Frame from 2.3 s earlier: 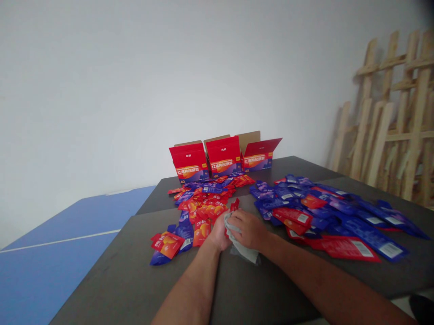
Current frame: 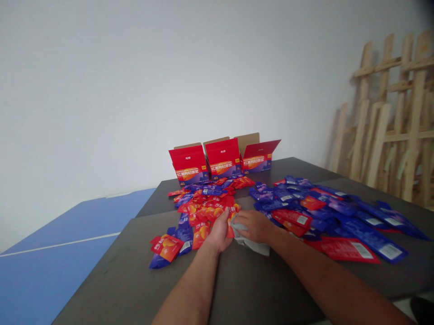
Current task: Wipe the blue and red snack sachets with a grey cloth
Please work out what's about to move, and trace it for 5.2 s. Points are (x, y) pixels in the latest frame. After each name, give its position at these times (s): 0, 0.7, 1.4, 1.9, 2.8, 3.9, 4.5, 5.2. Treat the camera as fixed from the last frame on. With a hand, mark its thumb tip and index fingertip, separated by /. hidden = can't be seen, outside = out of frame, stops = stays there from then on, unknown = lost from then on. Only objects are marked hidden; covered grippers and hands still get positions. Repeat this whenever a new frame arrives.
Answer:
grey cloth: (251, 242) (254, 224) (246, 241) (249, 227) (252, 242) stops
red snack sachet: (233, 219) (234, 221) (233, 235) (236, 228) (254, 192) (312, 205) stops
red snack sachet: hidden hidden hidden hidden hidden (224, 221) (218, 217) (247, 209)
left hand: (231, 208)/(242, 209) (231, 210)/(241, 214) (232, 210)/(251, 219) (239, 216)/(245, 220) (222, 207)/(233, 203) unknown
right hand: (239, 231)/(233, 226) (252, 202)/(250, 199) (238, 219)/(234, 214) (249, 204)/(248, 201) (263, 203)/(251, 187) (238, 208)/(236, 203) (228, 219)/(226, 218) (248, 209)/(243, 206)

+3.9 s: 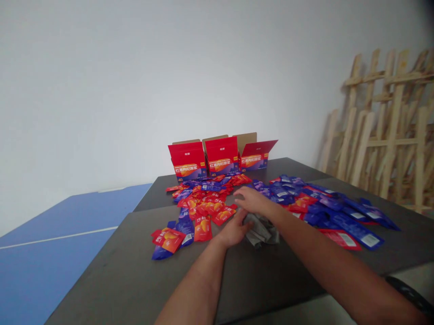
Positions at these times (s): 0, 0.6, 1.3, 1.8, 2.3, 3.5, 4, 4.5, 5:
grey cloth: (261, 231) (261, 231) (261, 231) (261, 231) (261, 231) (257, 228) (258, 220) (251, 231) (253, 227)
red snack sachet: (224, 215) (217, 211) (246, 204) (244, 204) (240, 212) (235, 220) (236, 217) (224, 210) (232, 222)
right hand: (237, 203)/(234, 198) (227, 214)/(224, 213) (247, 203)/(242, 201) (244, 205)/(240, 202) (238, 211)/(234, 210) (242, 215)/(236, 212) (248, 199)/(248, 199) (232, 223)/(231, 208) (237, 210)/(234, 207)

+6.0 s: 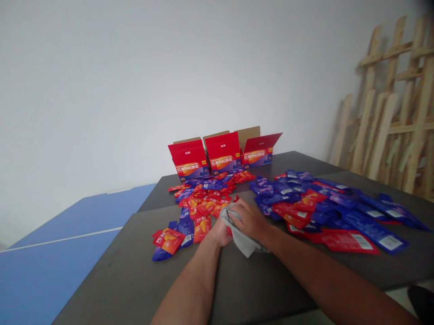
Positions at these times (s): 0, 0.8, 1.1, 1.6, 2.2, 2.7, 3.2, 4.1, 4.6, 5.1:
grey cloth: (243, 239) (248, 222) (248, 236) (257, 222) (245, 235) (249, 229) (246, 237) stops
red snack sachet: hidden (224, 207) (228, 209) (238, 219) (233, 227) (225, 212) (240, 198) (285, 197) (309, 197) (309, 197)
right hand: (230, 215)/(230, 212) (246, 196)/(245, 197) (235, 220)/(234, 218) (249, 194)/(249, 196) (235, 213)/(233, 209) (242, 209)/(240, 199) (245, 206)/(236, 197) (289, 199)/(284, 192) (221, 219)/(226, 209) unknown

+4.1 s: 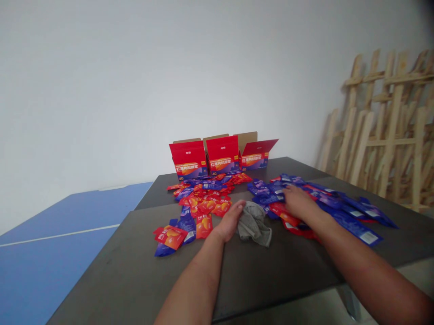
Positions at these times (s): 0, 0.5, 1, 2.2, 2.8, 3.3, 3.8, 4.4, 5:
grey cloth: (254, 224) (254, 224) (254, 224) (256, 224) (257, 226) (265, 212) (252, 233) (259, 215) (256, 224)
red snack sachet: (282, 197) (303, 197) stops
red snack sachet: (222, 208) (219, 209) hidden (221, 204) (238, 200) (235, 210) (233, 203) (234, 214) (229, 216)
left hand: (240, 206)/(246, 202) (251, 220)/(252, 211) (250, 219)/(251, 211) (215, 197)/(226, 195) (232, 203)/(245, 208) (229, 202)/(242, 206) (230, 205)/(234, 213) (234, 204)/(243, 210) (228, 206)/(235, 204)
right hand: (285, 200)/(280, 193) (221, 217)/(225, 208) unknown

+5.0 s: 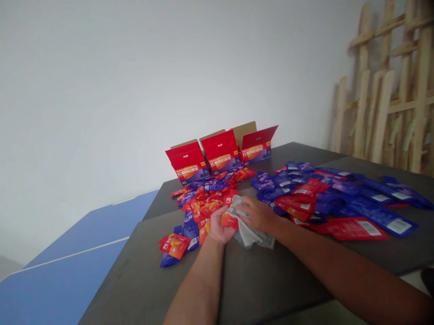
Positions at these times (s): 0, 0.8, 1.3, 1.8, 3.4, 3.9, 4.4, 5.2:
grey cloth: (250, 231) (252, 221) (252, 231) (254, 231) (250, 234) (245, 240) (253, 222) (253, 223)
red snack sachet: (230, 218) (225, 212) (225, 209) (237, 216) (229, 215) (239, 199) (233, 217) (249, 194)
left hand: (229, 207)/(237, 204) (216, 203)/(225, 198) (222, 200)/(228, 201) (234, 202)/(243, 200) (224, 199)/(242, 203) (237, 204)/(249, 208) (232, 204)/(241, 205) (226, 199)/(240, 196)
right hand: (239, 215)/(235, 210) (248, 200)/(245, 197) (242, 213)/(239, 209) (242, 212)/(239, 209) (240, 213)/(237, 209) (237, 217)/(232, 212) (249, 197)/(249, 194) (251, 200)/(241, 187)

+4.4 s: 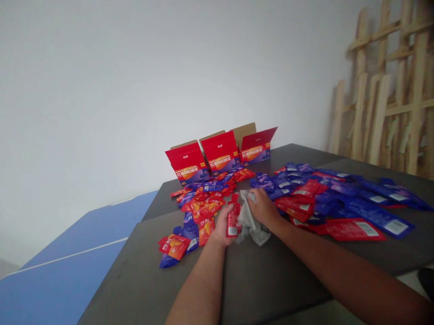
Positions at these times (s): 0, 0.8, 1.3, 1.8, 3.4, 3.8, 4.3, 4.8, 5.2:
red snack sachet: (233, 218) (244, 197) (297, 177) hidden hidden hidden hidden (302, 180) (302, 180)
bunch of red snack sachets: (243, 175) (243, 175) (243, 175) (243, 175) (237, 176) (243, 173) (231, 179) (209, 212) (212, 208)
left hand: (232, 205)/(241, 206) (226, 200)/(240, 197) (229, 201)/(245, 199) (239, 204)/(248, 202) (246, 208)/(252, 205) (245, 207)/(251, 204) (248, 208)/(251, 203) (250, 211)/(255, 203) (250, 211)/(255, 204)
right hand: (249, 198)/(248, 195) (251, 201)/(241, 188) (301, 182)/(298, 172) (295, 173)/(291, 172) (235, 171)/(236, 170) (245, 167)/(246, 168) (236, 178)/(236, 172) (211, 210)/(212, 205) (218, 205)/(220, 209)

